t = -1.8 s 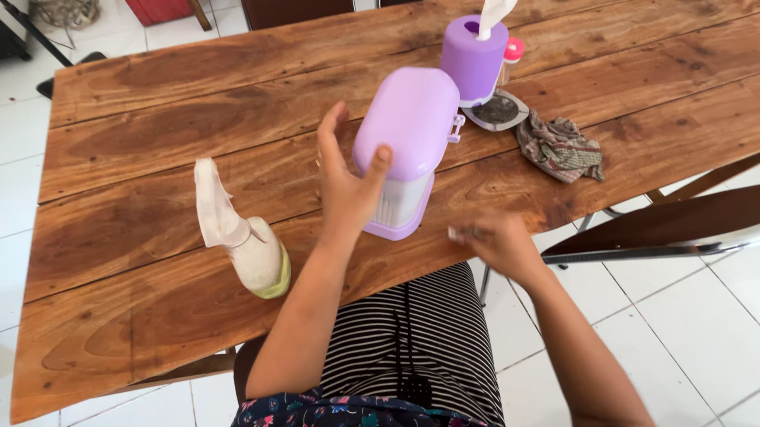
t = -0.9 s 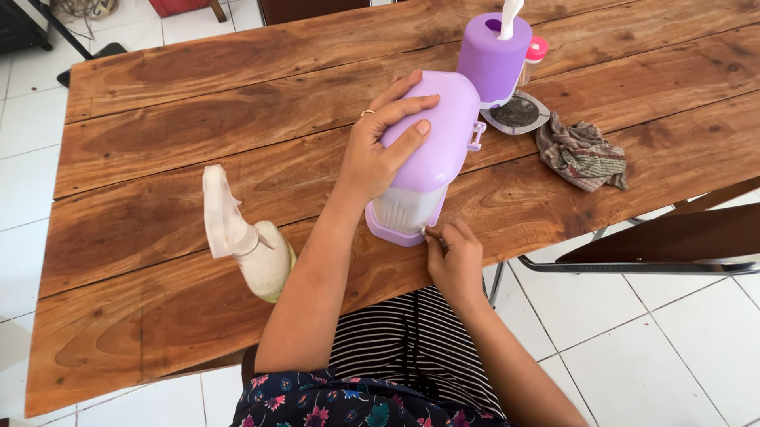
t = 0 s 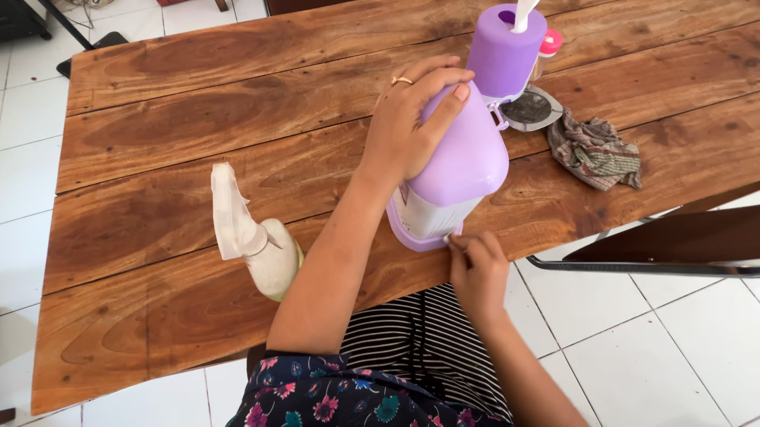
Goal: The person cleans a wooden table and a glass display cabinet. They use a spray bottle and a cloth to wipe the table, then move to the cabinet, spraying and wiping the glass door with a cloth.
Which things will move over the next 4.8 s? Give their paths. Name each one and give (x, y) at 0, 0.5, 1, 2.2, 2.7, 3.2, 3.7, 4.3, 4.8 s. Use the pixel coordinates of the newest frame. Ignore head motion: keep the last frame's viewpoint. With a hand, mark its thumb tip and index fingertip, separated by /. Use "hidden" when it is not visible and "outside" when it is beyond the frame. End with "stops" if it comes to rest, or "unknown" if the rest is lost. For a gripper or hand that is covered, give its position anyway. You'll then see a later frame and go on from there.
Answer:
lilac and white lidded cutlery holder: (446, 166) (442, 161) (447, 158) (445, 149) (451, 159) (458, 167) (457, 167) (438, 153) (415, 139)
small white tissue wad: (449, 238) (459, 215) (476, 188) (445, 202) (443, 239) (433, 245) (464, 233) (499, 219) (535, 149)
left hand: (462, 98)/(467, 81) (445, 90)/(443, 71) (450, 97)/(441, 72) (448, 93)/(435, 66) (460, 98)/(440, 74) (468, 89)/(429, 90) (458, 75)/(419, 75) (431, 54)/(394, 63) (397, 39)/(365, 58)
right hand: (452, 243)/(454, 240) (464, 227)/(463, 218) (474, 193)/(481, 189) (450, 203)/(447, 200) (458, 243)/(447, 234) (443, 251)/(434, 242) (380, 245)/(371, 229) (503, 225)/(498, 218) (538, 152)/(543, 140)

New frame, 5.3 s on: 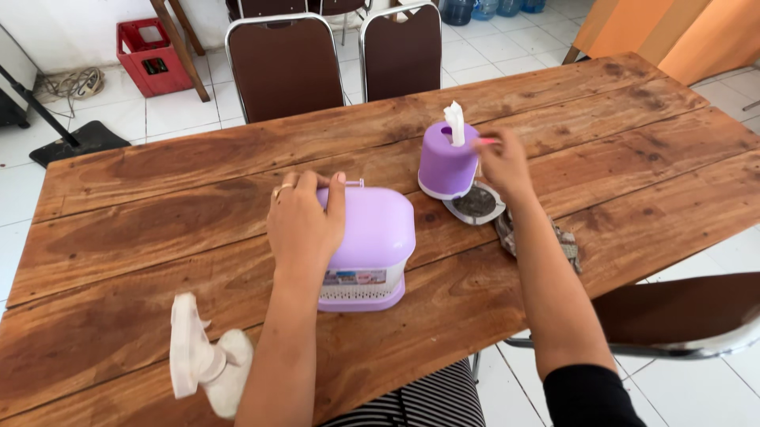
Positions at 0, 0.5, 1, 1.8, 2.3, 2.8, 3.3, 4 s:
lilac and white lidded cutlery holder: (360, 247) (360, 242) (362, 241) (361, 242) (361, 240) (360, 226) stops
round purple tissue holder: (449, 161) (426, 142) (366, 162) stops
square metal ashtray: (475, 203) (475, 203) (475, 203) (468, 198) (450, 228) (451, 239) (453, 277) (432, 315)
striped grey-brown cloth: (549, 243) (549, 243) (549, 243) (549, 243) (549, 243) (524, 226) (437, 180) (444, 244)
white tissue sheet: (455, 122) (427, 120) (362, 150) (371, 136) stops
left hand: (341, 177)/(327, 191) (339, 175)/(325, 188) (342, 176)/(327, 188) (339, 175)/(324, 188) (339, 170)/(323, 175) (511, 272)/(486, 219) (471, 312)/(454, 250) (454, 352)/(433, 282)
right hand: (473, 148)/(482, 136) (437, 164)/(444, 141) (380, 189)/(379, 166) (458, 206)/(472, 171) (438, 258)/(453, 198) (513, 216)/(549, 201) (432, 185)/(441, 156) (450, 250)/(428, 242)

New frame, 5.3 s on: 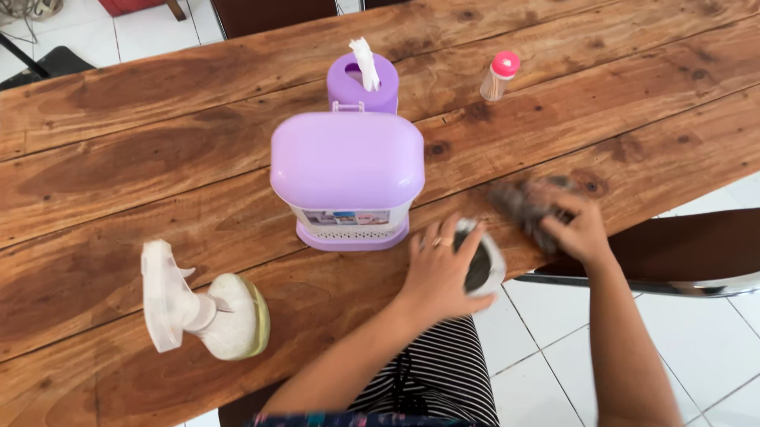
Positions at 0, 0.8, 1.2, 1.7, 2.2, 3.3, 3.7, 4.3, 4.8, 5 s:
lilac and white lidded cutlery holder: (349, 180) (349, 180) (349, 180) (280, 185) (275, 175) (337, 113) stops
round purple tissue holder: (362, 85) (362, 85) (362, 85) (362, 85) (356, 82) (392, 244) (367, 289) (337, 342) (366, 292) (360, 295)
square metal ashtray: (473, 259) (465, 156) stops
striped grey-brown cloth: (537, 208) (561, 135) (561, 127) stops
white tissue sheet: (365, 64) (365, 64) (365, 64) (365, 64) (369, 55) (410, 221) (381, 259) (438, 272) (507, 264) (424, 301)
left hand: (489, 300)/(478, 227) (506, 188)/(491, 132) (494, 223)/(499, 213) (348, 206)/(315, 156) (338, 198)/(251, 146) (396, 223)/(381, 188) (374, 246)/(370, 236) (396, 266)/(390, 212) (381, 264)/(383, 259) (377, 254)/(379, 250)
right hand: (540, 223)/(527, 202) (544, 134)/(557, 114) (526, 105)/(551, 81) (364, 140)/(395, 76) (344, 112)/(381, 62) (388, 275)/(421, 210) (363, 313)/(405, 222) (401, 242)/(390, 220) (449, 235)/(432, 205) (424, 276)/(412, 244)

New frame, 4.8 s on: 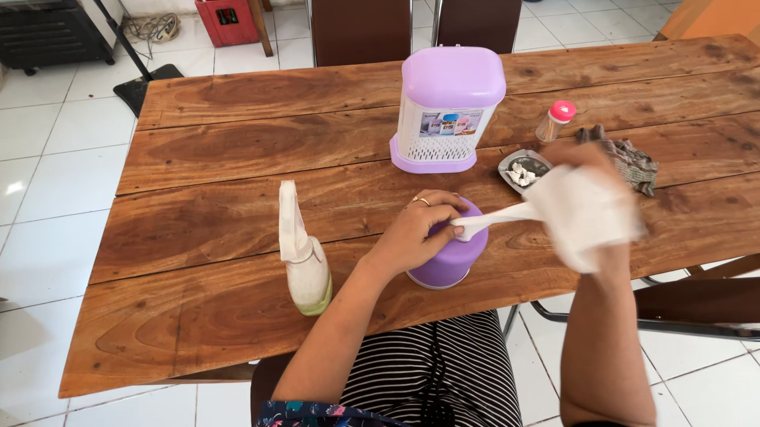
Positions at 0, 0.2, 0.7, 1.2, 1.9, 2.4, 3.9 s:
translucent spray bottle: (304, 255) (304, 255) (304, 255) (304, 255) (304, 255) (304, 255) (525, 346)
white tissue sheet: (576, 213) (498, 251) (492, 229) (492, 231) (535, 222) (539, 224) hidden
left hand: (457, 232)/(459, 229) (456, 223)/(458, 221) (458, 225)/(461, 222) (462, 228)/(461, 224) (463, 229)/(460, 225) (456, 219)/(457, 206) (426, 244)/(408, 216)
right hand: (524, 205)/(513, 180) (493, 246)/(486, 219) (497, 211)/(486, 210) (509, 216)/(495, 214) (558, 208)/(543, 208) (520, 222)/(530, 198) (529, 315)/(506, 305)

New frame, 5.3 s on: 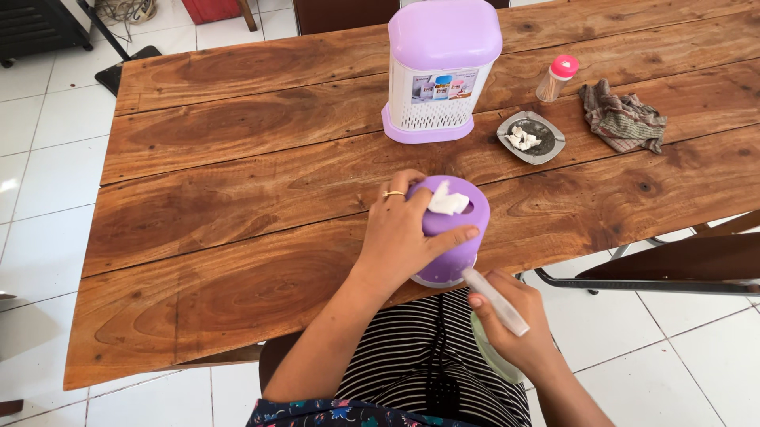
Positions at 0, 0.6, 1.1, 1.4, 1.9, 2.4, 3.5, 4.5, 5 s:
round purple tissue holder: (446, 230) (423, 220) (428, 225) (408, 216) (387, 209) (384, 203) (370, 199) (368, 192) (371, 204)
translucent spray bottle: (499, 326) (549, 286) (538, 210) (534, 206) stops
white tissue sheet: hidden hidden hidden (614, 243) (403, 238) (419, 226) (395, 174) (394, 199) (411, 234)
left hand: (473, 234)/(432, 195) (453, 242)/(421, 204) (452, 261)/(448, 181) (426, 231)/(416, 166) (406, 225)/(384, 163) (403, 208)/(381, 154) (382, 213)/(360, 158) (388, 185)/(368, 142) (406, 202)/(378, 159)
right hand: (470, 295)/(479, 299) (570, 251)/(546, 234) (561, 179)/(548, 153) (602, 231)/(640, 223) (396, 258)/(411, 200) (449, 175)/(434, 152) (403, 185)/(391, 162) (383, 212)/(398, 161) (417, 192)/(399, 209)

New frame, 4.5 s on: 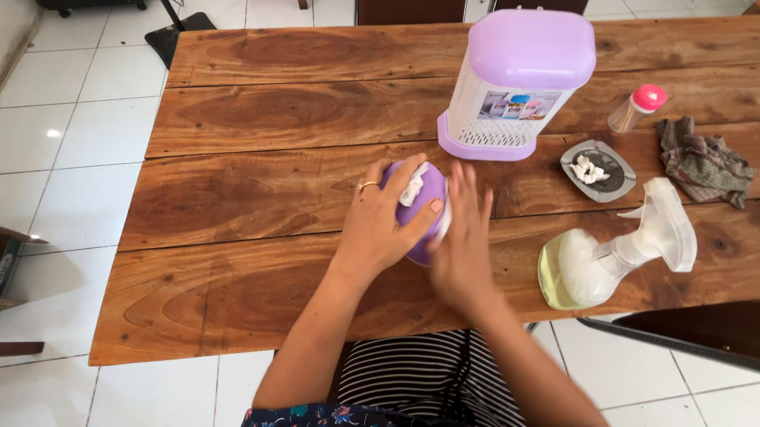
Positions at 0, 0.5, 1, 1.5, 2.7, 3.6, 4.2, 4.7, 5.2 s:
round purple tissue holder: (416, 211) (416, 223) (422, 232) (427, 236) (387, 237) (390, 233) (394, 226) (379, 162) (373, 144)
white tissue sheet: (443, 223) (447, 252) (460, 240) (465, 237) (435, 269) (399, 293) (425, 281) (437, 303) (556, 244)
left hand: (439, 208)/(423, 158) (455, 226)/(429, 176) (426, 216)/(407, 180) (411, 212)/(431, 187) (413, 299)/(393, 201) (396, 250)/(393, 202) (404, 246)/(391, 193) (378, 171)/(371, 134) (405, 164)/(396, 140)
right hand: (428, 234)/(451, 182) (459, 210)/(436, 224) (468, 228)/(453, 202) (442, 262)/(475, 213) (432, 272)/(436, 271) (402, 293)/(396, 284) (435, 284)/(424, 274) (453, 311)/(433, 296) (572, 253)/(532, 229)

